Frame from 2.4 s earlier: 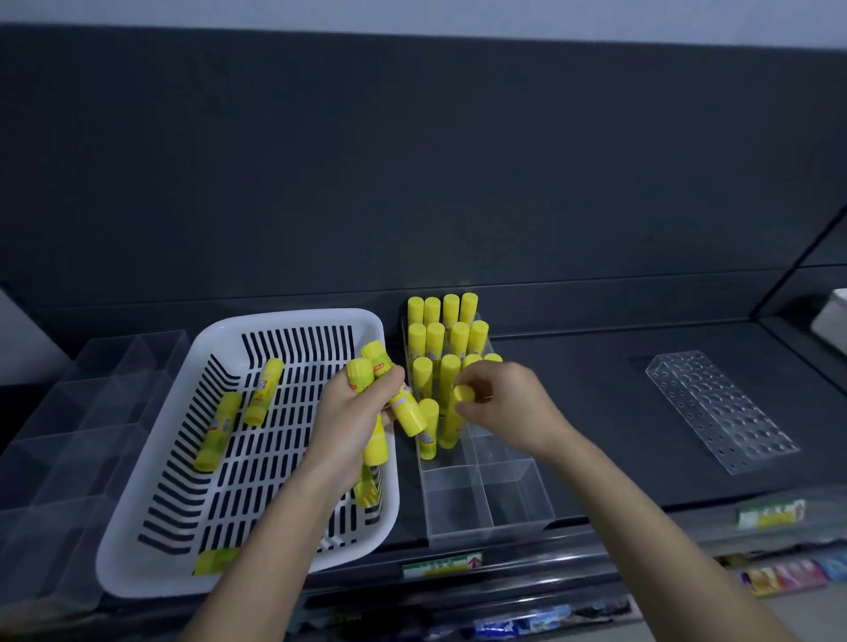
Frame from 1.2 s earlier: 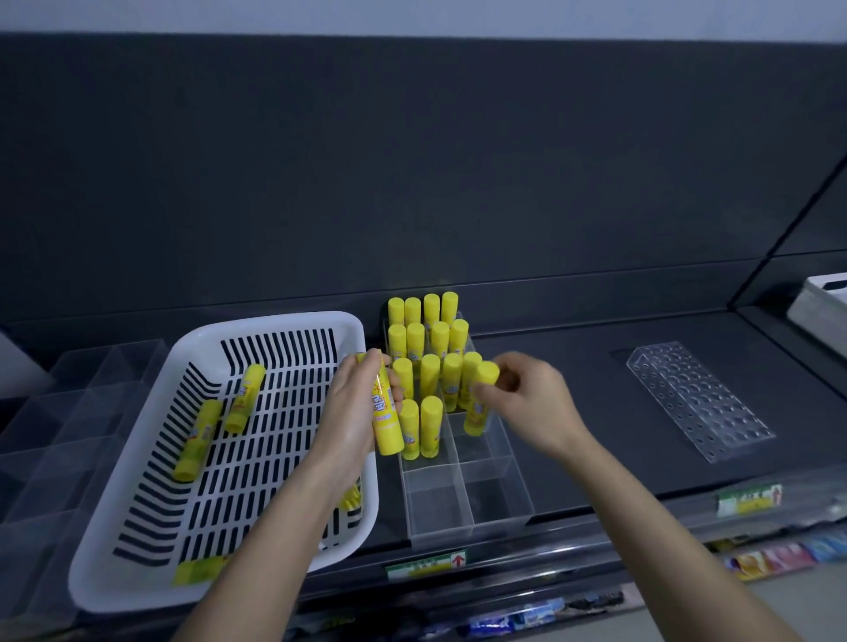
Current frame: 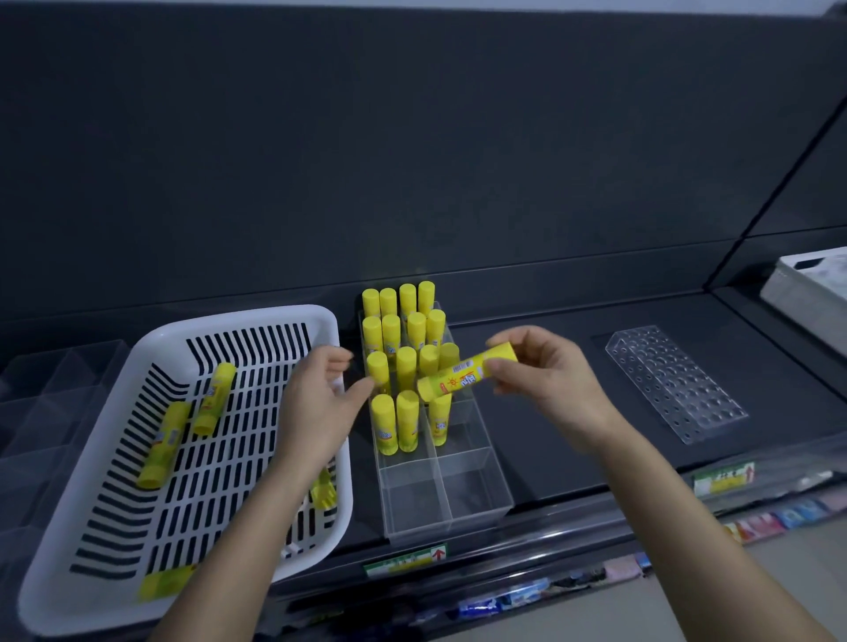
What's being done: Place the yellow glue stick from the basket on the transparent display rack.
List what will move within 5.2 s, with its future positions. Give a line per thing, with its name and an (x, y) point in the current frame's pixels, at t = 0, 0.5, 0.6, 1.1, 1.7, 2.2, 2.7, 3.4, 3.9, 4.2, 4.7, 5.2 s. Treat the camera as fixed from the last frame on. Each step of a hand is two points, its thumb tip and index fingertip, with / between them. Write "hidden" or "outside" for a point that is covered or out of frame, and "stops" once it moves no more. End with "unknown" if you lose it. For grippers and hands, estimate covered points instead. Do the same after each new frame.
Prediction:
yellow glue stick: (466, 372) (482, 392) (481, 396) (463, 411) stops
yellow glue stick: (323, 488) (323, 488) (323, 488) (323, 488) (314, 466) (203, 444) (188, 451) (343, 411) (399, 469) (397, 477) (409, 480) (409, 480)
yellow glue stick: (171, 581) (171, 581) (171, 581) (171, 581) (171, 581) (171, 581) (196, 548) (366, 430) (421, 464) (420, 473) (420, 482) (420, 482)
left hand: (368, 377)/(351, 352) (350, 402)/(332, 358) (351, 400)/(331, 357) (355, 402)/(337, 359) (329, 446)/(308, 440) (219, 438)/(202, 443) (194, 451)/(181, 448) (349, 423)/(340, 390) (408, 477)/(411, 446) (407, 486)/(403, 448) (334, 429)/(329, 401) (178, 430)/(184, 417)
right hand: (486, 367)/(488, 350) (492, 376)/(493, 354) (491, 383)/(490, 360) (469, 408)/(453, 382) (332, 383)/(321, 371) (254, 473)/(242, 463) (261, 514)/(270, 514) (384, 416)/(379, 381) (424, 468)/(407, 446) (420, 481)/(411, 434) (358, 407)/(358, 399) (237, 396)/(240, 387)

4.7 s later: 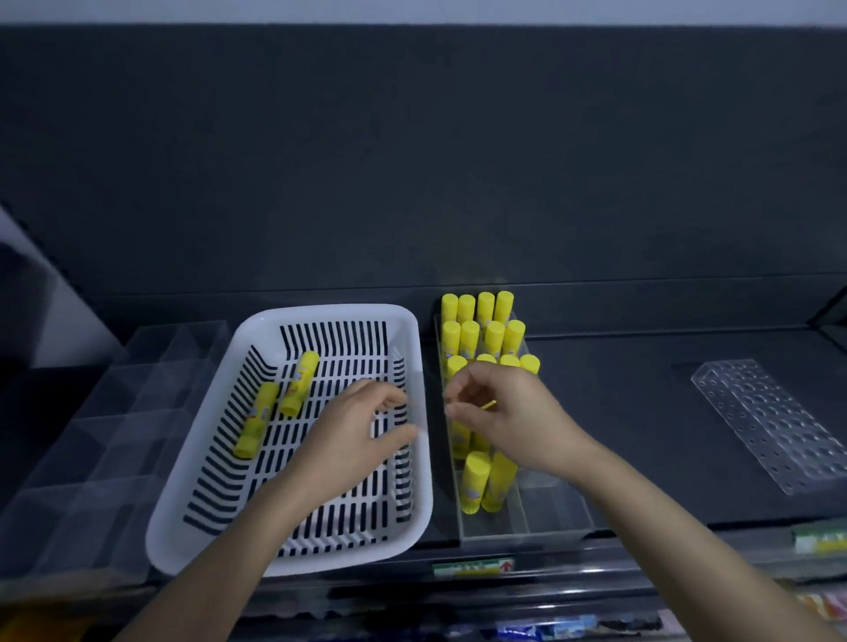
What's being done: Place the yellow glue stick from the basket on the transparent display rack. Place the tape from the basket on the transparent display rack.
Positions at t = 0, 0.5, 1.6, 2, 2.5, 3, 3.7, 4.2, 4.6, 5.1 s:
yellow glue stick: (257, 420) (270, 419) (311, 388) (493, 435) (555, 483) (539, 487) (528, 487) (528, 487) hidden hidden
yellow glue stick: (299, 383) (299, 383) (377, 323) (561, 366) (575, 458) (561, 479) (566, 463) (566, 463) hidden hidden
large white slotted basket: (307, 436) (307, 436) (307, 436) (307, 436) (307, 436) (307, 436) (307, 436) (306, 437) (298, 374) (591, 368)
left hand: (416, 425)/(411, 397) (266, 407)/(271, 396) (328, 378)/(325, 354) (492, 409)/(491, 386) (553, 471)/(551, 434) (540, 471)/(536, 425) (312, 410)/(307, 386) (205, 411)/(213, 408) (173, 320)/(172, 306) (436, 281)/(438, 251)
right hand: (445, 406)/(446, 399) (325, 382)/(326, 374) (368, 321)/(373, 323) (546, 363)/(552, 358) (573, 465)/(578, 441) (565, 483)/(554, 452) (426, 416)/(413, 391) (410, 396)/(398, 380) (432, 322)/(428, 281) (753, 325)/(745, 275)

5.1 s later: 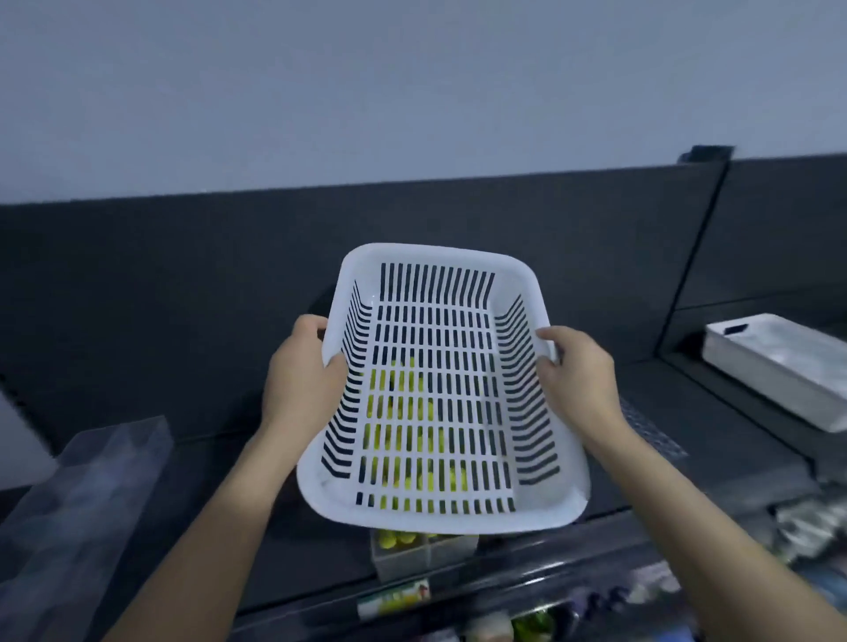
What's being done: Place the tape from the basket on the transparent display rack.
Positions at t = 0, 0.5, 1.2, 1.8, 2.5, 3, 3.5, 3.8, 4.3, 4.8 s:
large white slotted basket: (441, 390) (826, 469) outside outside outside outside outside stops
small white basket of tape rolls: (781, 367) (781, 367) (781, 367) (781, 367) (781, 367) (781, 367) (781, 367) (781, 367) (789, 381) (817, 374)
left hand: (337, 347)/(335, 326) (698, 389)/(703, 369) outside outside outside outside outside outside (825, 350)/(791, 354) (800, 365)/(793, 367)
right hand: (549, 352)/(542, 321) outside outside outside outside outside outside outside outside outside

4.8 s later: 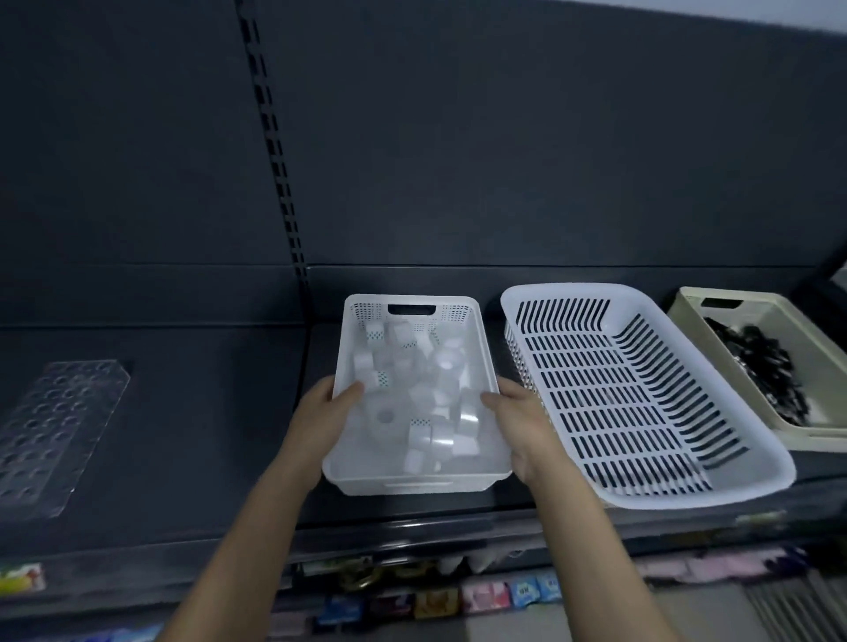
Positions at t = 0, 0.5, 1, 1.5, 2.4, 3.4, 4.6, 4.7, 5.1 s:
small white basket of tape rolls: (416, 393) (393, 399) (200, 451) outside outside outside outside stops
left hand: (363, 380)/(367, 380) (317, 395)/(326, 373) (60, 521)/(57, 476) outside unknown
right hand: (482, 399)/(467, 384) (459, 408)/(454, 380) (294, 450)/(264, 405) outside unknown

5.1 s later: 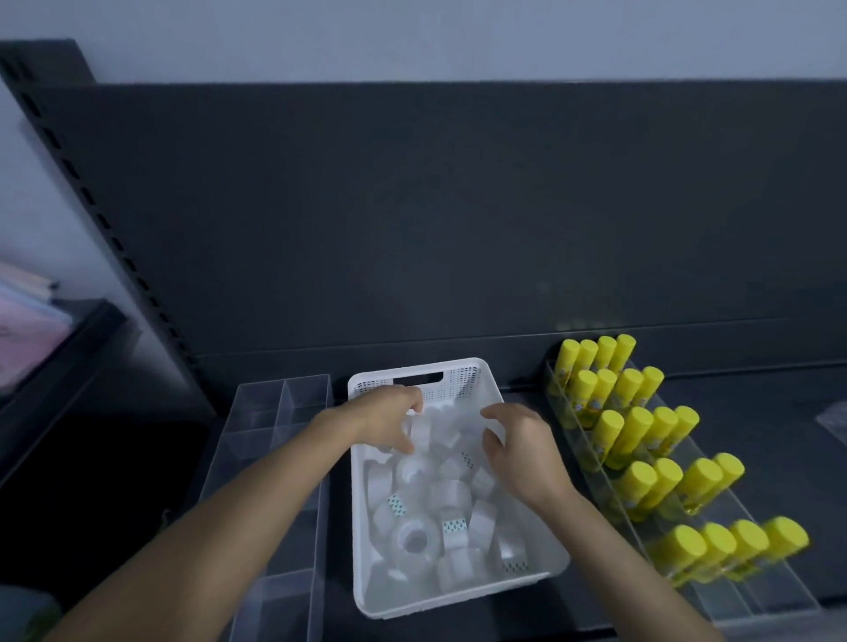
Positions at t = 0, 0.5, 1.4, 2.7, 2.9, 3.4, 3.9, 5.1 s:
pair of clear tape rolls: (418, 430) (405, 406) (321, 402) (281, 394) (259, 384) (265, 392) (267, 405) (261, 412)
pair of clear tape rolls: hidden hidden hidden (364, 387) (323, 380) (321, 380) (324, 378) (301, 403)
left hand: (411, 448)/(417, 411) (405, 430)/(411, 399) (334, 430)/(330, 385) (296, 419)/(292, 378) (262, 405)/(265, 365) (262, 412)/(267, 379) (255, 418)/(264, 399) (241, 427)/(240, 395)
right hand: (493, 431)/(485, 407) (439, 430)/(428, 411) (403, 461)/(386, 418) (341, 402)/(354, 369) (299, 392)/(319, 377) (295, 389)/(310, 366) (299, 387)/(314, 363) (290, 413)/(307, 395)

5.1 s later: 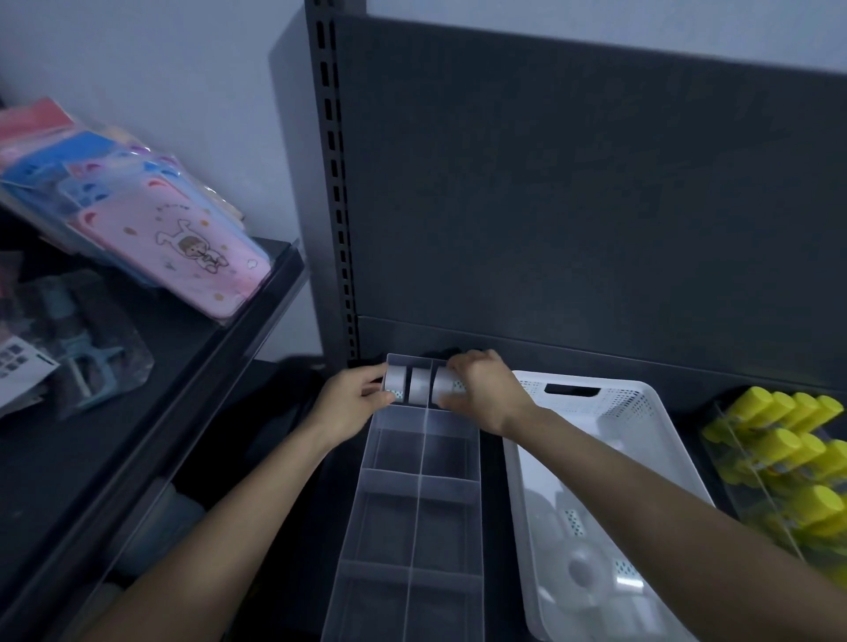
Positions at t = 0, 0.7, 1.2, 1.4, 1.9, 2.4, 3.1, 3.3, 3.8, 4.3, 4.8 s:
clear tape roll: hidden hidden (567, 519) (567, 522) (572, 478) (551, 446) (404, 410) (389, 429) stops
clear tape roll: (580, 572) (580, 572) (580, 572) (580, 572) (580, 570) (590, 477) (432, 412) (414, 432) stops
left hand: (389, 397)/(386, 363) (414, 383)/(415, 355) (567, 523)/(591, 492) (547, 545)/(579, 515) (565, 500)/(569, 461) (553, 482)/(559, 429) (405, 443)/(408, 390) (392, 457)/(396, 405) (400, 435)/(404, 395) (574, 501)/(583, 471) (580, 527)/(626, 522)
right hand: (444, 396)/(457, 380) (539, 370)/(523, 352) (627, 477)/(606, 454) (631, 492)/(612, 468) (596, 603)/(570, 522) (583, 508)/(573, 440) (418, 433)/(421, 392) (400, 449)/(409, 411) (441, 420)/(440, 388) (610, 460)/(597, 448) (687, 470)/(649, 458)

